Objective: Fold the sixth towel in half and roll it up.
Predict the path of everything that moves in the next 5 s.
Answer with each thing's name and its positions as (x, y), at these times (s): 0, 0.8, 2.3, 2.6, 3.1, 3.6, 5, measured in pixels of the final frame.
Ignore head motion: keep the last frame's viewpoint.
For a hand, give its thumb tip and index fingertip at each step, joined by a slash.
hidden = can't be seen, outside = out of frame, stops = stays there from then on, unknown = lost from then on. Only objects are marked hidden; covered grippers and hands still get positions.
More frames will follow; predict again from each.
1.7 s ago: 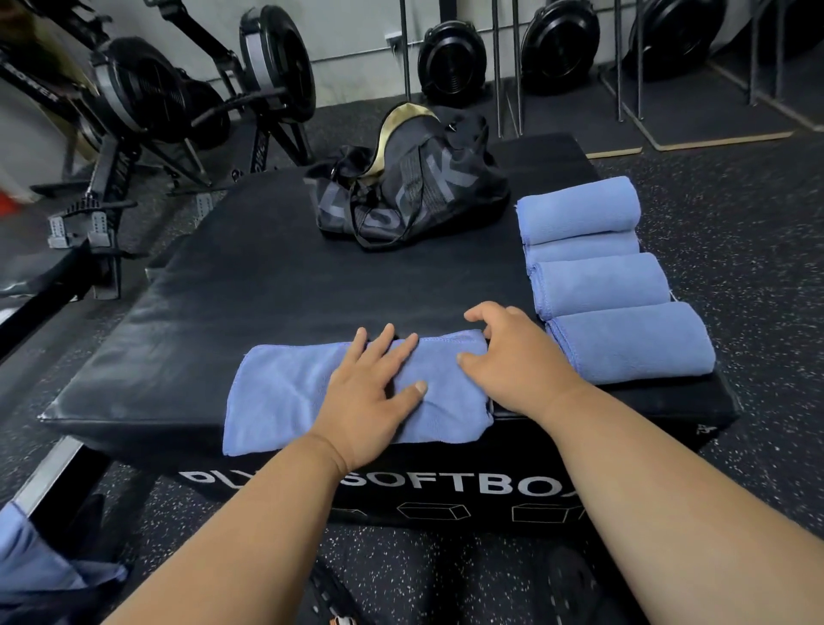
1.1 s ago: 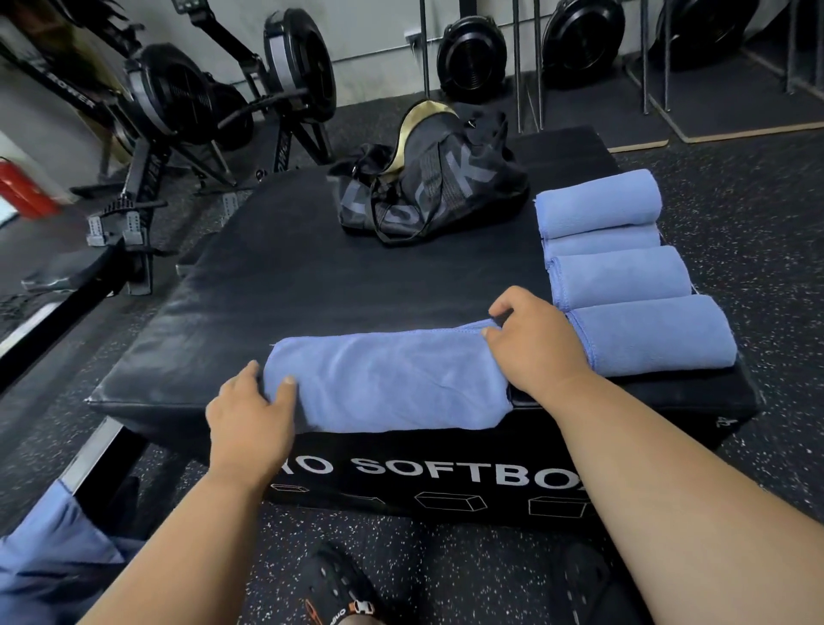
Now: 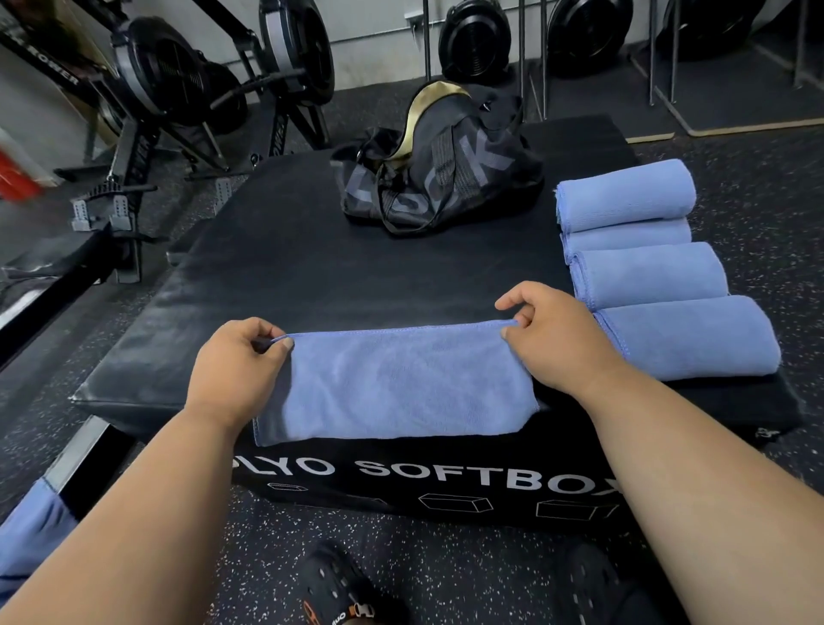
light blue towel: (394, 384) (393, 382) (398, 398) (388, 373) (371, 371) (374, 373) (375, 366)
left hand: (285, 339)/(283, 347) (283, 350)/(280, 351) (212, 361)/(216, 339) (258, 357)/(258, 338) (463, 335)/(473, 306) (473, 343)/(471, 306) (463, 355)/(435, 306)
right hand: (515, 328)/(499, 308) (500, 324)/(501, 329) (541, 295)/(521, 266) (498, 286)/(498, 267) (501, 330)/(499, 303) (504, 347)/(488, 307) (497, 328)/(516, 336)

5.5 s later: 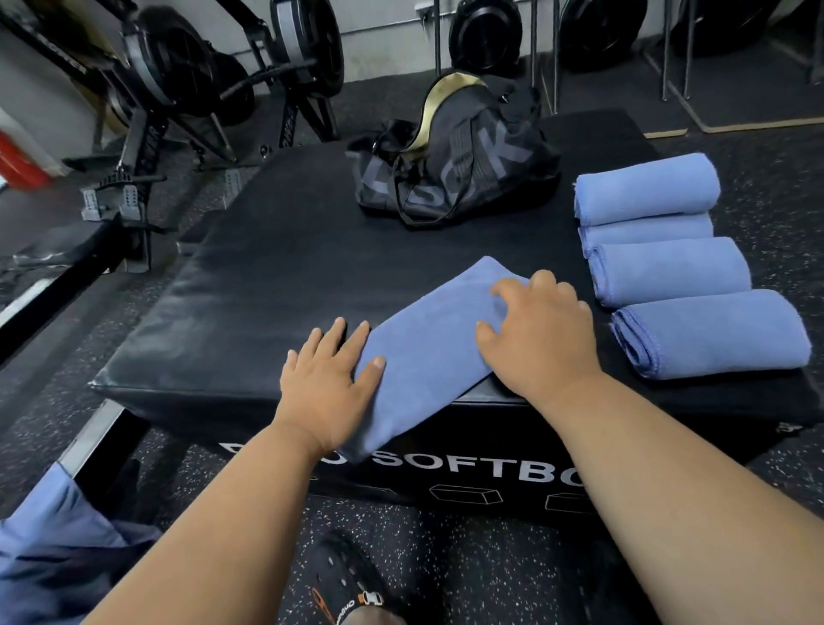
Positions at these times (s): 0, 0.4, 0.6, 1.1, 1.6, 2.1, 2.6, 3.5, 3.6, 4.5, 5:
light blue towel: (418, 354) (424, 354) (425, 350) (436, 327) (433, 328) (442, 335) (477, 333) (473, 336) stops
left hand: (376, 358)/(363, 320) (371, 357)/(361, 322) (373, 352)/(361, 320) (382, 379)/(385, 344) (358, 422)/(385, 369) (377, 404)/(396, 403) (456, 394)/(436, 420) (431, 358)/(421, 381) (429, 362)/(421, 381) (425, 379)/(436, 379) (465, 453)/(463, 371)
right hand: (488, 325)/(504, 302) (512, 327)/(523, 311) (502, 328)/(517, 334) (497, 281)/(501, 238) (433, 375)/(444, 312) (445, 475)/(412, 360) (522, 402)/(503, 393) (519, 351)/(516, 337) (516, 352)/(515, 331) (527, 359)/(522, 337) (531, 359)/(523, 345)

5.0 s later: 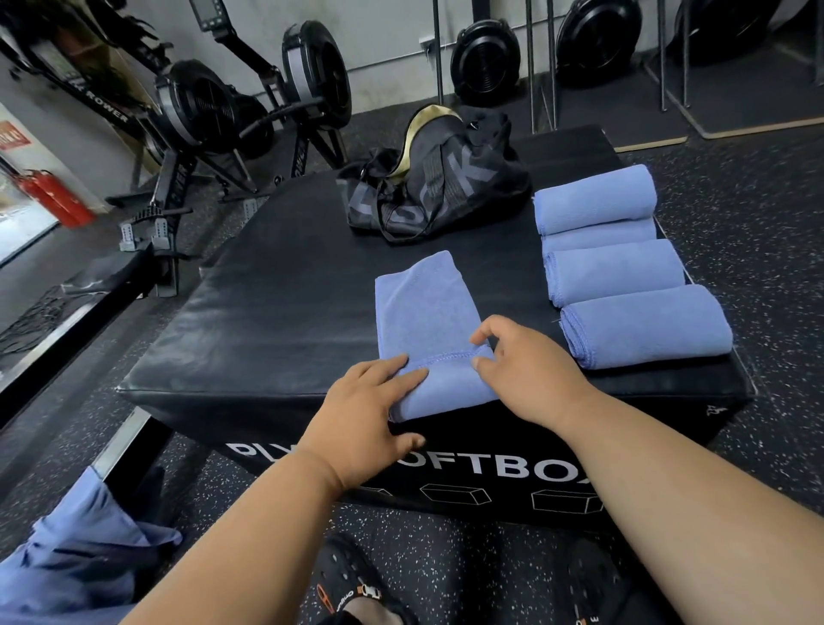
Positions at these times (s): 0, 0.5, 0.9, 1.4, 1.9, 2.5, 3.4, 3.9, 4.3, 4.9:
light blue towel: (431, 339) (426, 336) (422, 336) (424, 335) (422, 331) (408, 345) (422, 348) (409, 347) (407, 327) (421, 357)
left hand: (424, 439)/(423, 367) (393, 386)/(395, 389) (381, 353)/(382, 348) (383, 346)/(376, 340) (424, 388)/(410, 344) (369, 345)/(374, 348) (417, 379)/(393, 323) (370, 381)/(387, 320) (355, 346)/(387, 298) (384, 346)/(370, 335)
right hand: (482, 354)/(475, 343) (467, 389)/(457, 359) (468, 340)/(469, 325) (464, 333)/(460, 309) (462, 343)/(448, 331) (448, 340)/(458, 343) (444, 318)/(437, 297) (424, 361)/(415, 320) (437, 350)/(426, 314) (458, 371)/(433, 342)

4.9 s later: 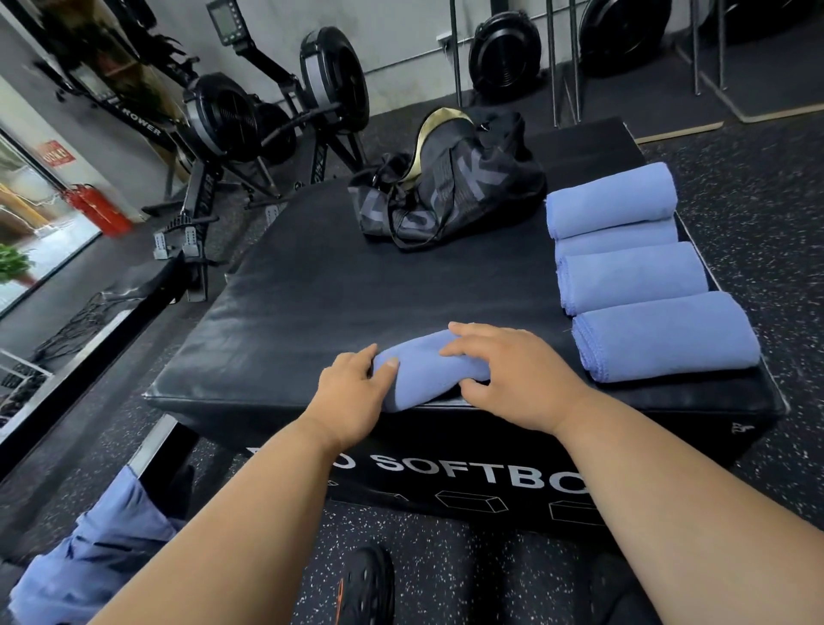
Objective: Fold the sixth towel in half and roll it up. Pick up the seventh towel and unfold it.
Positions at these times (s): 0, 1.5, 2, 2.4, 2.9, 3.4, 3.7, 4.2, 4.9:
light blue towel: (429, 367) (502, 320) (620, 248) (625, 241) (616, 244) stops
left hand: (391, 357)/(379, 345) (455, 308)/(445, 298) (557, 238)/(539, 229) (576, 227)/(563, 236) (549, 232)/(524, 249) (341, 422)/(342, 419) (215, 541)/(210, 547) (130, 616)/(130, 617) (84, 575)/(74, 577)
right hand: (464, 383)/(439, 353) (551, 296)/(561, 272) (682, 228)/(704, 207) (665, 254)/(671, 227) (660, 257)/(668, 226) (398, 416)/(387, 417) (297, 509)/(293, 506) (219, 535)/(212, 521) (126, 515)/(121, 514)

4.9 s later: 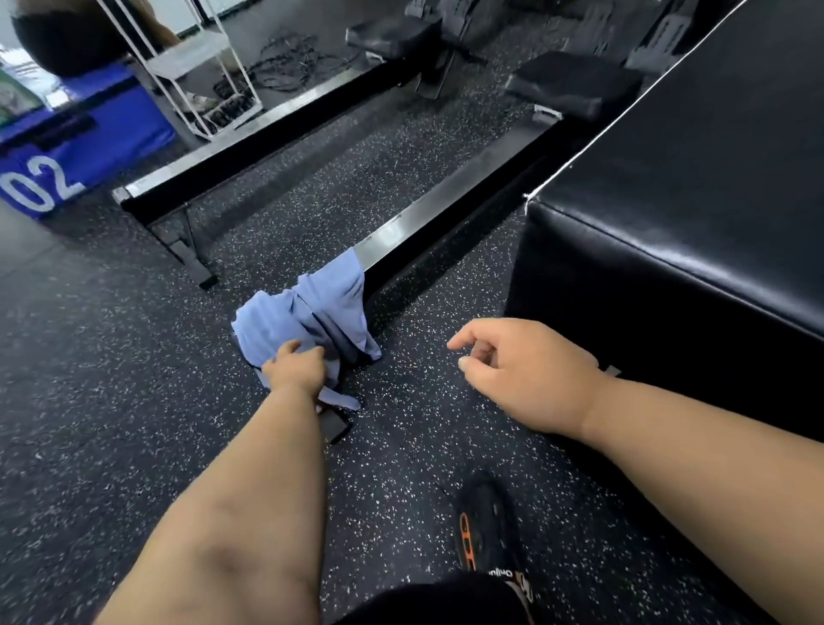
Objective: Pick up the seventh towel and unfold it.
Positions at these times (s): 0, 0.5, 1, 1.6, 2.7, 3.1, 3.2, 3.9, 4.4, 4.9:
light blue towel: (294, 325) (292, 329) (302, 333) (458, 364) hidden hidden hidden hidden hidden hidden
left hand: (318, 351)/(302, 342) (300, 356)/(301, 359) (285, 320)/(292, 302) (323, 527)/(388, 269) unknown
right hand: (466, 358)/(452, 349) (442, 361)/(429, 354) (451, 355)/(435, 347) (631, 380)/(600, 374) unknown

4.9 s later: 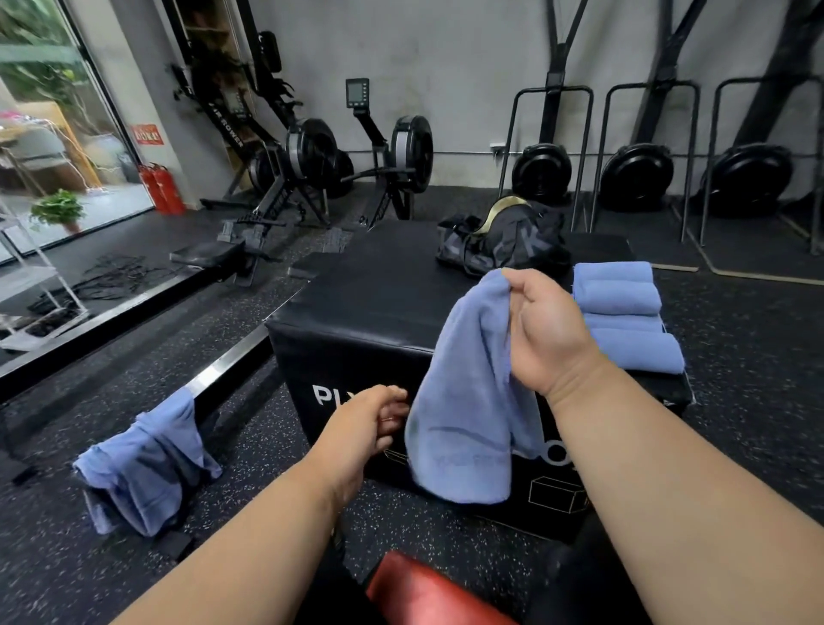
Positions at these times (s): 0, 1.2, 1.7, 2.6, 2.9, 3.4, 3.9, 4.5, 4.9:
light blue towel: (470, 393) (440, 385) (434, 425) (314, 401) (355, 370) (389, 389) (418, 388) (416, 404) (427, 391)
left hand: (402, 392)/(415, 397) (314, 329)/(307, 306) (339, 355)/(315, 315) (324, 321)/(340, 293) (306, 289)/(319, 247) (336, 303)/(347, 257) (310, 318)/(311, 295) (317, 306)/(323, 282) (316, 331)/(320, 313)
right hand: (488, 281)/(510, 296) (536, 310)/(531, 314) (505, 342)/(501, 307) (468, 389)/(454, 375) (445, 396)/(442, 397) (467, 387)/(464, 390) (522, 321)/(534, 344) (514, 335)/(491, 334) (531, 315)/(516, 321)

